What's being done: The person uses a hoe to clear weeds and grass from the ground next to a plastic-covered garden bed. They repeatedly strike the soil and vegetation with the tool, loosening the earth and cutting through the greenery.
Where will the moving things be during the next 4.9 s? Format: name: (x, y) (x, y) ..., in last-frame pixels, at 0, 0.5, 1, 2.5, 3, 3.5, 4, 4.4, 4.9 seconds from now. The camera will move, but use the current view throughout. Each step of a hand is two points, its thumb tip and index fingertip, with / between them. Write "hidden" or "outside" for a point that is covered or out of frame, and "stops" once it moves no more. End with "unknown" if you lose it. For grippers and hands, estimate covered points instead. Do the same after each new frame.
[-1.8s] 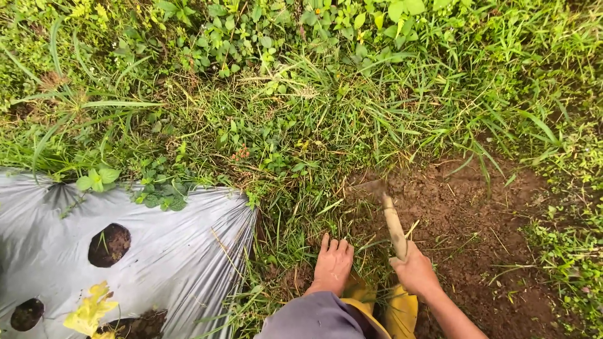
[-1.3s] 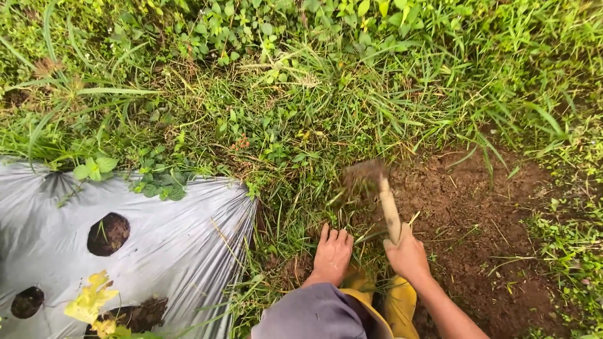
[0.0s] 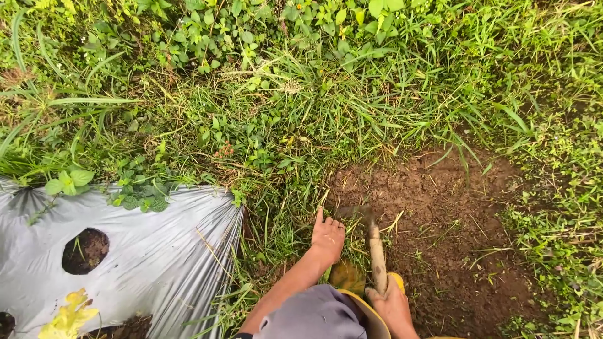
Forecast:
small hoe with wooden handle: (376, 243) (395, 228) (366, 234) (379, 167) (430, 135) (459, 70) (413, 103) (406, 108) (389, 126)
left hand: (337, 254)/(343, 227) (336, 254)/(338, 231) (332, 252)/(318, 230) (290, 290)/(266, 263) (320, 166)/(320, 160) (347, 169)/(341, 149) (342, 177)/(338, 161) (347, 178)/(342, 163) (348, 172)/(346, 160)
right hand: (372, 287)/(382, 287) (387, 272)/(392, 269) (370, 289)/(369, 275) (391, 218)/(400, 216) (435, 181)/(443, 179) (431, 124)/(440, 125) (401, 143)/(406, 144) (404, 146)/(407, 146) (388, 163)/(390, 156)

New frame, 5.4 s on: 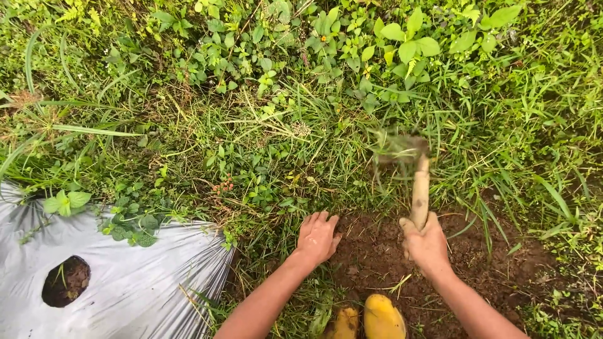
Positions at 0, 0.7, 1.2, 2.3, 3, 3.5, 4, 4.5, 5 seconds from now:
small hoe with wooden handle: (422, 178) (386, 239) (468, 182) (408, 184) (383, 186) (382, 223) (411, 200) (422, 197) (391, 254)
left hand: (337, 237)/(335, 217) (343, 235)/(342, 218) (344, 247)/(346, 223) (337, 244)/(334, 222) (338, 241)/(336, 221) (331, 231)/(360, 210) (342, 238)/(352, 224) (344, 245)/(349, 227) (349, 257)/(367, 236)
right hand: (402, 224)/(408, 221) (391, 286)/(396, 283) (424, 233)/(434, 231) (397, 228)/(403, 229) (381, 228)/(384, 227) (380, 267)/(388, 254) (402, 246)/(407, 242) (403, 242)/(408, 237) (390, 303)/(397, 301)

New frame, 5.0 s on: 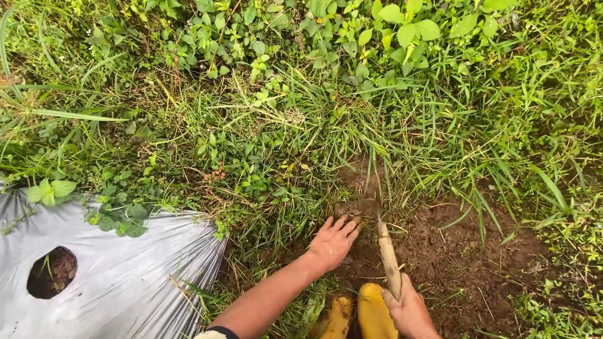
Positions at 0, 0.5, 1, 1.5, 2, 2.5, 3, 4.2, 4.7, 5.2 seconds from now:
small hoe with wooden handle: (385, 243) (409, 224) (406, 240) (436, 193) (420, 188) (383, 209) (386, 226) (394, 201) (364, 191) (363, 202)
left hand: (343, 246)/(361, 226) (343, 249)/(356, 231) (342, 251)/(358, 235) (345, 267)/(357, 243) (346, 255)/(356, 241) (345, 259)/(351, 239) (338, 260)/(348, 250) (328, 247)/(332, 230) (317, 248)/(321, 226) (317, 255)/(322, 234)
right hand: (383, 291)/(390, 289) (402, 264)/(407, 258) (391, 291)/(399, 291) (409, 242)/(415, 239) (392, 235)/(399, 231) (381, 251)/(382, 242) (380, 270)/(388, 264) (384, 248)/(388, 244) (361, 234)/(366, 233) (356, 247)/(358, 242)

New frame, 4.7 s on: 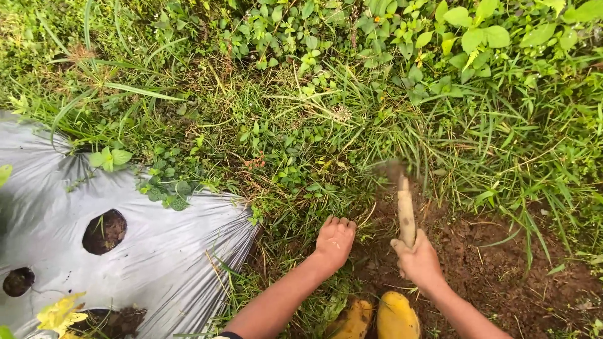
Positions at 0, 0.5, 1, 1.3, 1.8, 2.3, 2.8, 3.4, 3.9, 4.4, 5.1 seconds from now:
small hoe with wooden handle: (404, 198) (401, 208) (484, 168) (401, 219) (406, 226) (394, 234) (395, 264) (469, 207) (426, 220) (407, 273) (349, 247)
left hand: (344, 248)/(350, 227) (344, 255)/(351, 235) (351, 247)/(350, 243) (338, 255)/(353, 237) (339, 256)/(349, 241) (341, 260)/(350, 245) (342, 264)/(369, 232) (340, 266)/(365, 252) (340, 266)/(366, 249) (355, 266)/(386, 250) (294, 245)/(296, 245)
right hand: (395, 241)/(401, 240) (388, 253)/(391, 249) (439, 214)/(445, 210) (388, 261)/(392, 258) (399, 269)/(405, 267) (393, 281)/(398, 276) (394, 315)/(400, 302) (428, 253)/(438, 253) (414, 271)/(419, 265) (411, 325)/(419, 316) (368, 309)/(367, 284)

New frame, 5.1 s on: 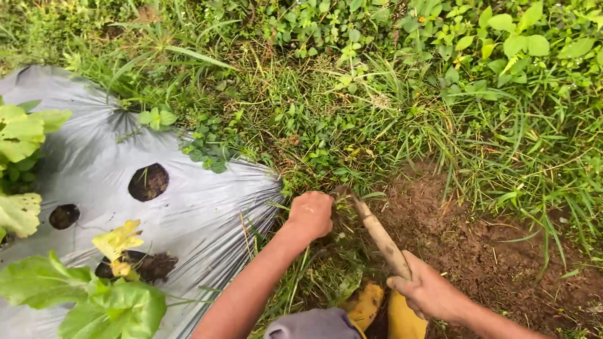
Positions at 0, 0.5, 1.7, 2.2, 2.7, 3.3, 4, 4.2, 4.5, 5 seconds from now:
small hoe with wooden handle: (373, 225) (337, 232) (514, 184) (476, 163) (578, 46) (467, 97) (468, 113) (464, 102) (467, 107) (592, 29)
left hand: (321, 218)/(322, 218) (296, 240)/(301, 226) (299, 237)/(309, 217) (388, 160)/(392, 140) (380, 146)/(383, 135) (387, 156)/(384, 152) (391, 156)/(389, 152) (389, 155)/(387, 152) (384, 158)/(382, 158) (376, 157)/(381, 156)
right hand: (388, 282)/(387, 262) (352, 281)/(353, 269) (477, 223)/(483, 237) (454, 207)/(462, 214) (521, 108)/(533, 110) (457, 139)/(466, 143) (457, 149)/(461, 153) (454, 144)/(461, 148) (449, 146)/(457, 151) (507, 92)/(524, 93)

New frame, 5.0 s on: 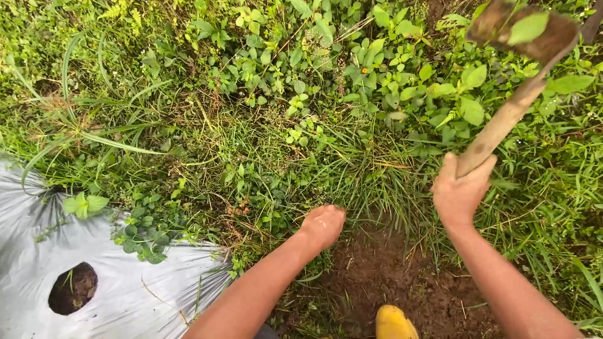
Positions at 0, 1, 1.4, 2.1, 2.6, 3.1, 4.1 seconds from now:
small hoe with wooden handle: (514, 105) (407, 212) (427, 225) (440, 167) (407, 191) (403, 259) (409, 214)
left hand: (327, 224)/(333, 219) (319, 264)/(317, 265) (307, 264)/(308, 263) (314, 259)/(309, 260) (322, 250)/(321, 249) (337, 248)/(360, 229) (341, 248)/(343, 244)
right hand: (443, 163)/(460, 164) (405, 267)/(411, 263) (417, 277)/(422, 270) (417, 216)/(421, 213) (402, 235)/(406, 233) (402, 307)/(410, 295) (406, 253)/(409, 251)

